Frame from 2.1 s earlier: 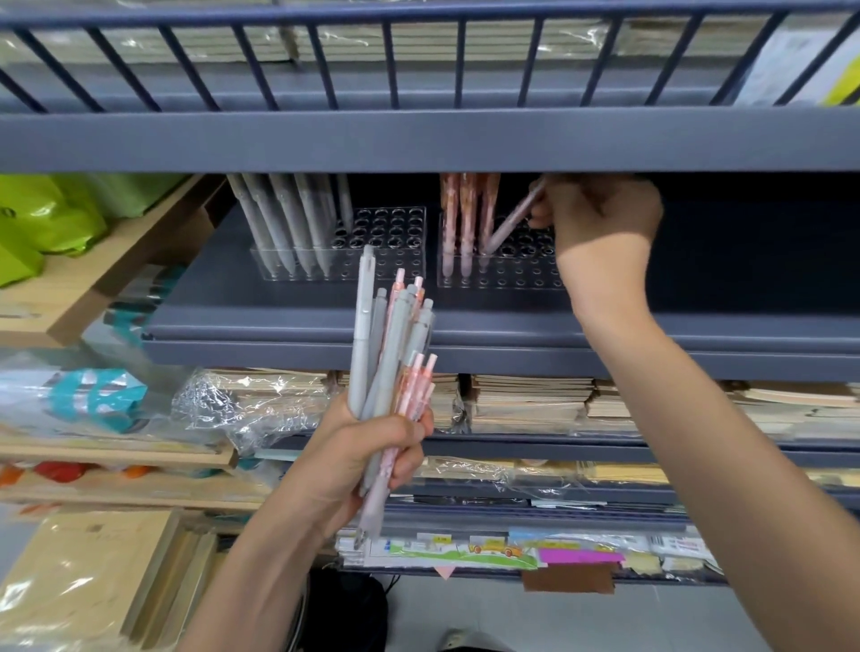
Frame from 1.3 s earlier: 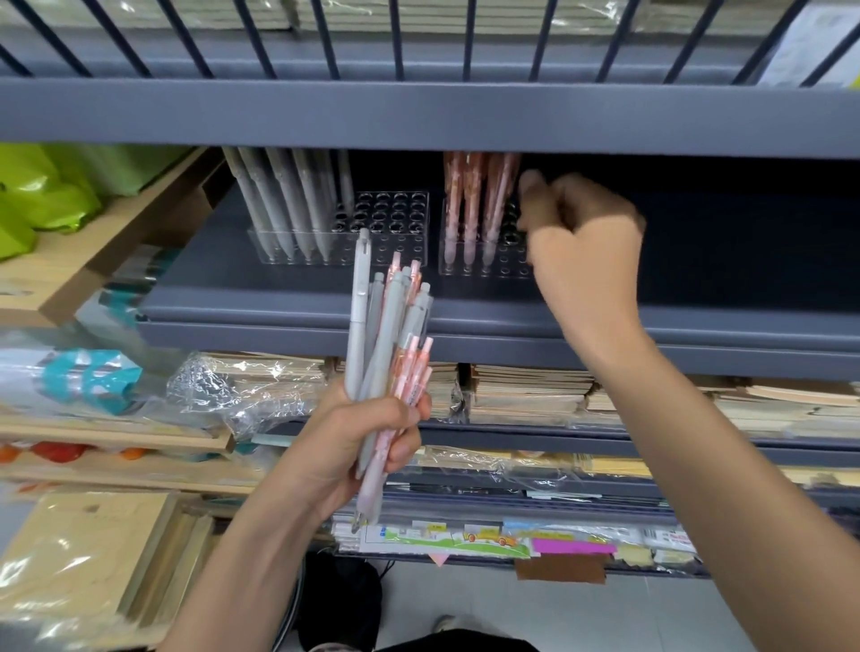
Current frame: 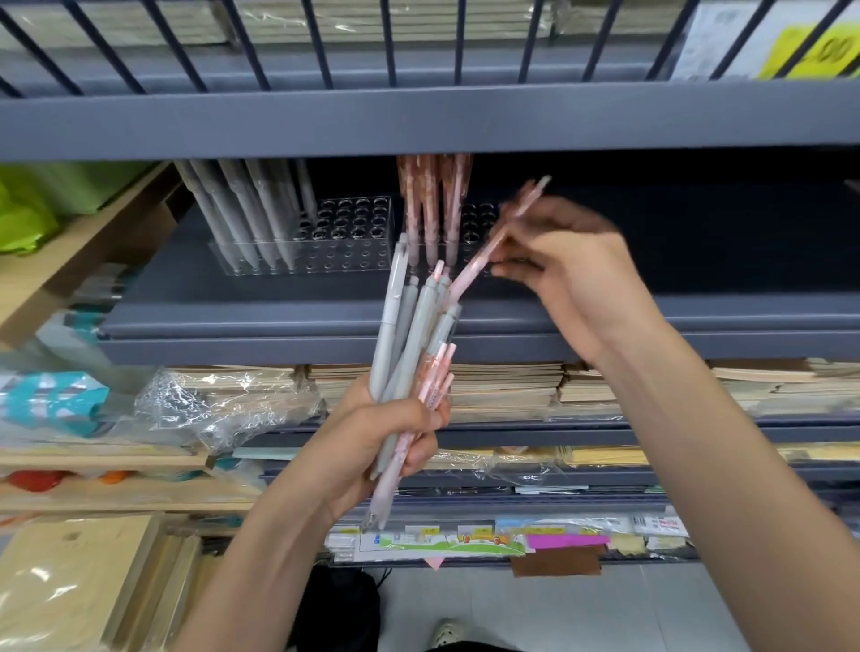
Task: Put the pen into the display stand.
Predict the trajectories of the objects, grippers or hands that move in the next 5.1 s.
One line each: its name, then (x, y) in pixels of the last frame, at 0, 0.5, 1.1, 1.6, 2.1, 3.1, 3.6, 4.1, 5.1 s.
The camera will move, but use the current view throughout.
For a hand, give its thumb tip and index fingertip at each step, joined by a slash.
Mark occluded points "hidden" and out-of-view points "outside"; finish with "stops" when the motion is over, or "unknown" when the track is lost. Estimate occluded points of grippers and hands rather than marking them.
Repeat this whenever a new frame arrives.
bunch of grey and pink pens: (410, 376) (369, 363) (353, 365) (387, 370) (403, 376) (285, 359) (201, 372) (195, 381) (263, 396)
pink patterned pen: (496, 242) (507, 176) (473, 183) hidden hidden hidden hidden hidden hidden
grey click pen: hidden hidden hidden (381, 351) (408, 353) (384, 257) (335, 175) (296, 189) hidden
pale grey click pen: (390, 320) (343, 313) (327, 313) (362, 318) (386, 320) (208, 303) (124, 321) (131, 323) (219, 334)
left hand: (448, 431)/(450, 389) (408, 413)/(410, 378) (393, 411)/(394, 379) (423, 421)/(422, 388) (443, 424)/(437, 397) (307, 314)/(323, 328) (228, 342)/(243, 356) (211, 353)/(251, 360) (288, 392)/(317, 398)
right hand: (508, 234)/(506, 223) (553, 186)/(530, 170) (489, 170)/(482, 141) (433, 306)/(436, 314) (401, 319)/(430, 332) (417, 223)/(408, 232) (348, 185)/(361, 171) (323, 159)/(325, 189) (192, 260)/(234, 276)

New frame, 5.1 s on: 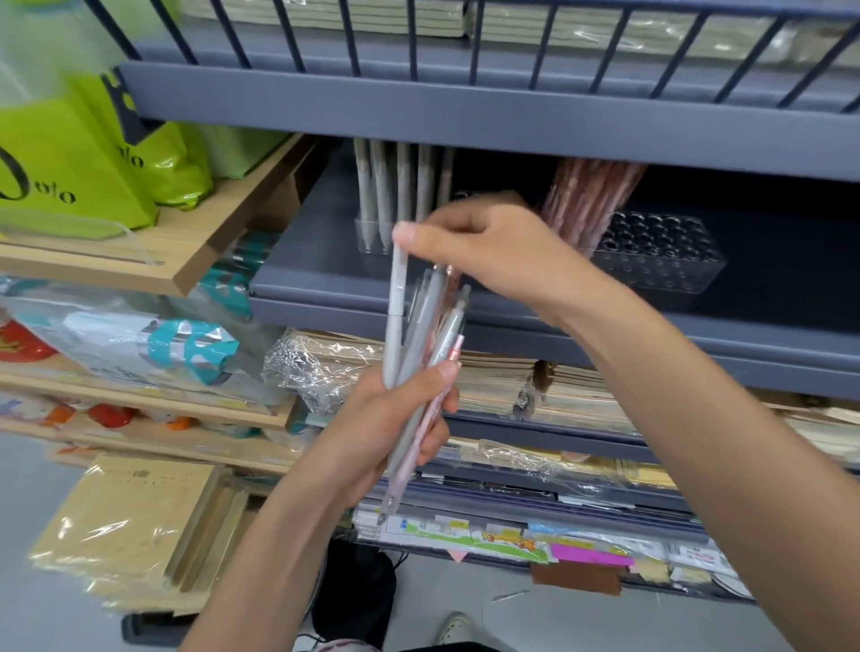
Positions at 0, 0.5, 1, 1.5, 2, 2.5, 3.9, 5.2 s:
bunch of grey and pink pens: (418, 370) (434, 370) (369, 358) (355, 355) (351, 366) (371, 596) (449, 642) (636, 477)
pink patterned pen: (509, 596) (509, 596) (509, 596) (509, 596) (509, 596) (509, 596) (504, 603) (750, 420)
pale grey click pen: (396, 307) (469, 219) (461, 182) (440, 201) (437, 195) hidden hidden hidden
left hand: (456, 369)/(457, 379) (466, 371)/(468, 376) (395, 349)/(405, 360) (376, 340)/(389, 356) (375, 353)/(385, 370) (394, 603)/(397, 612) (459, 639)/(455, 647) (689, 468)/(671, 470)
right hand: (392, 235)/(406, 254) (509, 170)/(493, 178) (495, 162)/(472, 175) (453, 147)/(449, 173) (482, 181)/(474, 178) (591, 642)/(579, 631) (504, 612)/(502, 604) outside/(838, 406)

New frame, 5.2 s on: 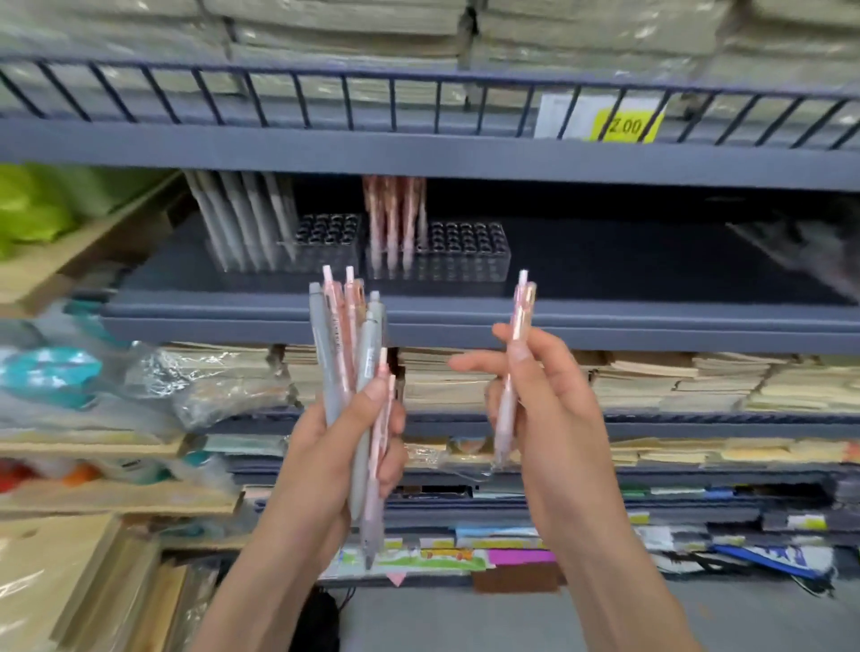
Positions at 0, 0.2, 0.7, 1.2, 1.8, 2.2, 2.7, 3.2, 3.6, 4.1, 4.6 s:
bunch of grey and pink pens: (359, 397) (340, 344) (342, 319) (328, 312) (347, 321) (355, 347) (300, 334) (239, 338) (241, 336) (206, 326) (169, 330)
pink patterned pen: (513, 366) (501, 285) (445, 206) (426, 216) hidden hidden hidden hidden hidden hidden hidden
grey click pen: (365, 403) (344, 346) (348, 325) (330, 319) (350, 318) (363, 328) (304, 297) (248, 293) (255, 288) (319, 257) (293, 216)
left hand: (388, 381)/(396, 392) (363, 329)/(375, 331) (373, 316)/(375, 316) (355, 307)/(357, 305) (377, 327)/(374, 324) (385, 345)/(378, 341) (339, 342)/(333, 321) (278, 346)/(272, 316) (279, 336)/(274, 305) (239, 326)/(243, 302) (202, 330)/(203, 300)
right hand: (517, 342)/(493, 327) (503, 263)/(493, 261) (468, 212)/(464, 200) (427, 197)/(433, 204) (390, 247)/(394, 260) (331, 283)/(362, 294) (310, 259)/(317, 280) (263, 252)/(257, 270) (280, 237)/(266, 258) (333, 200)/(321, 215) (309, 195)/(325, 182)

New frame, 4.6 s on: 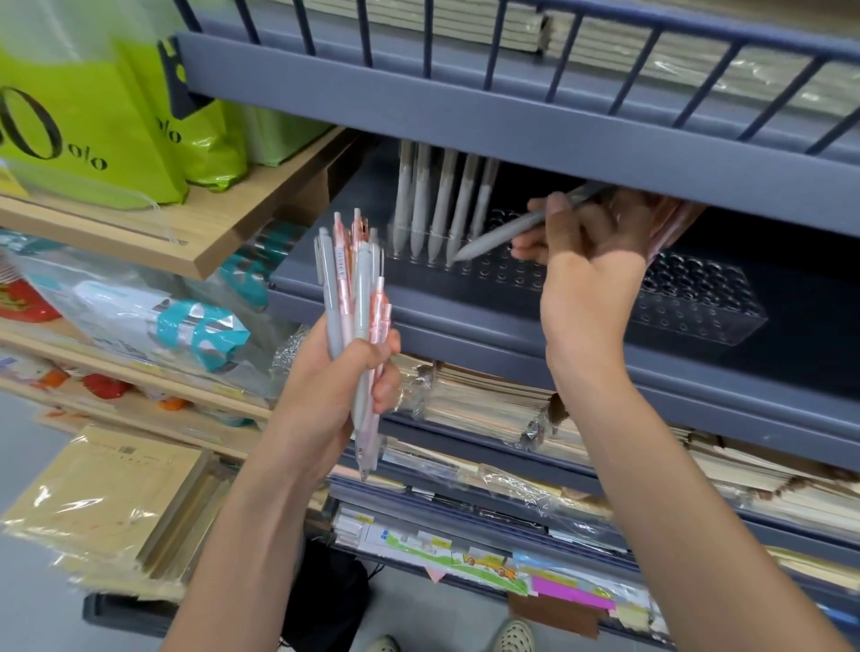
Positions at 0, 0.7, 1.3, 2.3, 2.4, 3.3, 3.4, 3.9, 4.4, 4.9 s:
bunch of grey and pink pens: (357, 336) (355, 341) (370, 338) (402, 361) (414, 360) (410, 359) (407, 358) (384, 352) (392, 358) (393, 361)
grey click pen: (527, 223) (499, 203) (483, 212) stops
grey click pen: hidden hidden hidden (428, 312) (443, 305) (502, 284) (502, 283) (538, 184) (507, 201) (502, 198)
pink patterned pen: hidden hidden hidden hidden hidden (428, 361) (424, 360) (400, 353) (410, 358) (410, 359)
pink patterned pen: hidden hidden hidden hidden hidden (434, 301) (431, 299) (404, 293) (412, 294) (411, 298)
left hand: (398, 348)/(393, 303) (392, 358)/(394, 314) (405, 356)/(405, 315) (437, 385)/(442, 335) (449, 388)/(453, 340) (437, 376)/(447, 357) (434, 375)/(445, 357) (410, 371)/(423, 334) (420, 378)/(430, 333) (422, 378)/(430, 344)
right hand: (559, 201)/(581, 187) (521, 158)/(527, 178) (481, 194)/(496, 198) (476, 238)/(472, 248) (458, 268)/(458, 271) (502, 279)/(500, 267) (500, 281)/(501, 265) (542, 185)/(539, 190) (513, 192)/(519, 185) (514, 196)/(517, 200)

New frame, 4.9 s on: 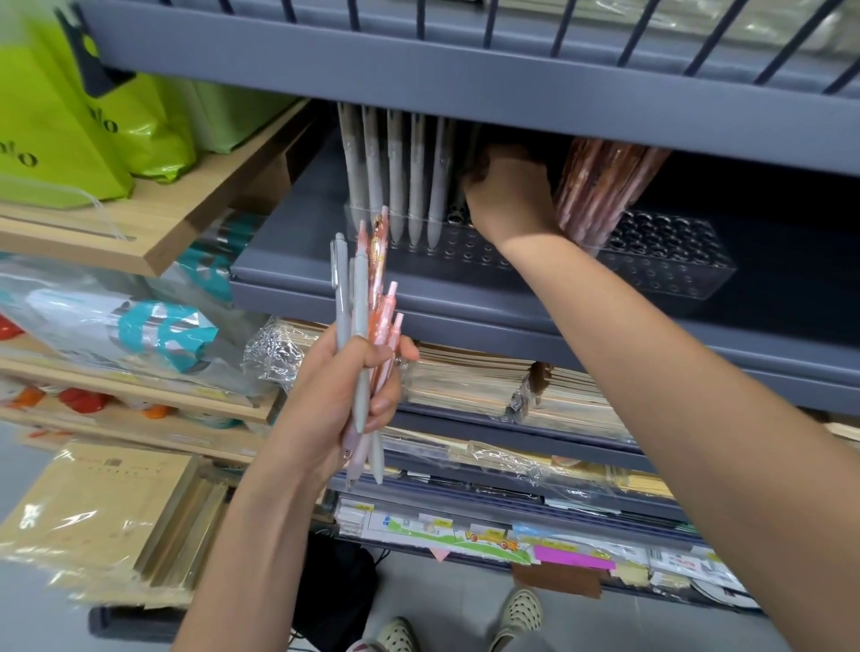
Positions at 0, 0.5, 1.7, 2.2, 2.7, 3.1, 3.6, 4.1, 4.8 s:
bunch of grey and pink pens: (363, 343) (389, 348) (439, 346) (436, 352) (484, 370) (482, 366) (481, 365) (467, 369) (464, 372)
pink patterned pen: (380, 339) (409, 348) (713, 199) (638, 190) hidden hidden hidden hidden hidden
pink patterned pen: (376, 276) (410, 287) (464, 284) (464, 293) (529, 319) (723, 223) (633, 217) stops
pink patterned pen: hidden hidden (451, 391) (447, 402) (490, 425) (490, 418) (491, 419) (478, 422) (529, 357)
grey click pen: hidden hidden (449, 343) (448, 351) (503, 372) (504, 364) (506, 365) (489, 369) (482, 375)
pink patterned pen: hidden hidden (432, 291) (425, 295) (488, 308) (486, 309) (483, 305) (467, 311) (470, 320)
left hand: (394, 357)/(400, 322) (420, 359)/(427, 329) (472, 346)/(472, 331) (466, 352)/(472, 360) (520, 386)/(524, 370) (520, 376)/(514, 368) (523, 379)/(517, 379) (503, 372)/(517, 398) (494, 380)/(493, 379)
right hand: (477, 165)/(481, 169) (421, 303)/(427, 305) (736, 213)/(761, 184) (661, 189)/(650, 192) (552, 278)/(547, 291) (764, 220)/(767, 203) (668, 191)/(647, 189) (668, 228)/(665, 203) (579, 305)/(572, 309)

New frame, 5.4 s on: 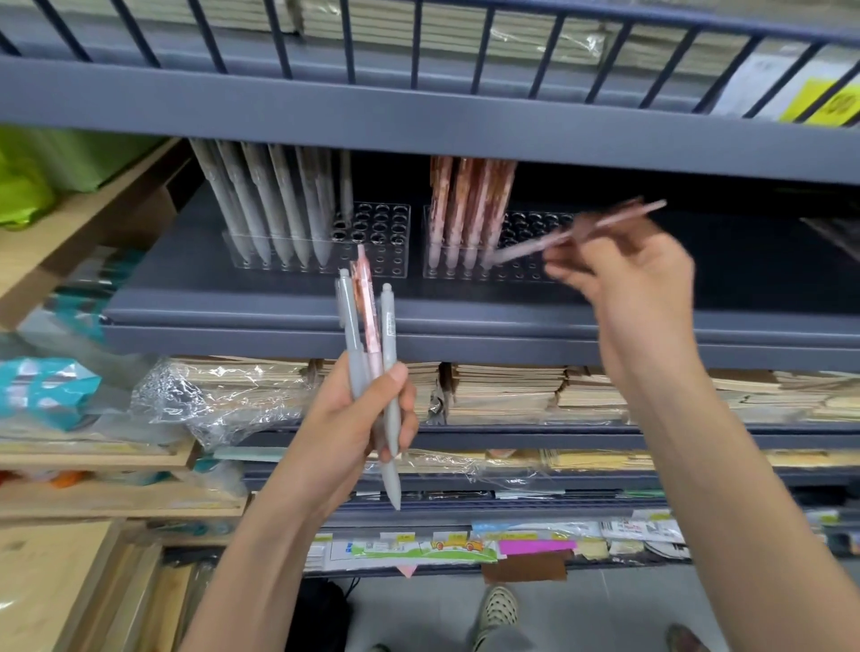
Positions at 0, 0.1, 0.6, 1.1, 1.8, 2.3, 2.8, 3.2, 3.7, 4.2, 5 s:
bunch of grey and pink pens: (374, 370) (378, 370) (370, 374) (374, 374) (304, 384) (254, 392) (256, 397) (270, 394) (333, 383) (381, 382) (383, 384)
pink patterned pen: (578, 233) (614, 202) (518, 188) hidden hidden hidden hidden hidden hidden hidden hidden
grey click pen: (390, 366) (394, 366) (396, 367) (402, 372) (374, 298) (363, 182) (347, 193) stops
pink patterned pen: (370, 323) (376, 323) (377, 323) (385, 323) (312, 327) (261, 337) (282, 336) (303, 337) (482, 273) (545, 198) hidden
left hand: (403, 366)/(399, 374) (401, 364)/(403, 374) (390, 363)/(397, 376) (393, 368)/(402, 384) (330, 367)/(352, 371) (273, 376)/(304, 371) (272, 378)/(307, 382) (292, 368)/(326, 367) (353, 353)/(383, 342) (407, 357)/(411, 378) (394, 386)/(424, 373)
right hand: (576, 229)/(574, 226) (610, 206)/(611, 201) (529, 184)/(515, 165) (505, 244)/(492, 255) (378, 294)/(373, 276) (368, 181)/(363, 181) (357, 170)/(362, 167) (317, 242)/(325, 271) (499, 258)/(488, 253) (572, 198)/(558, 195) (538, 207)/(523, 198)

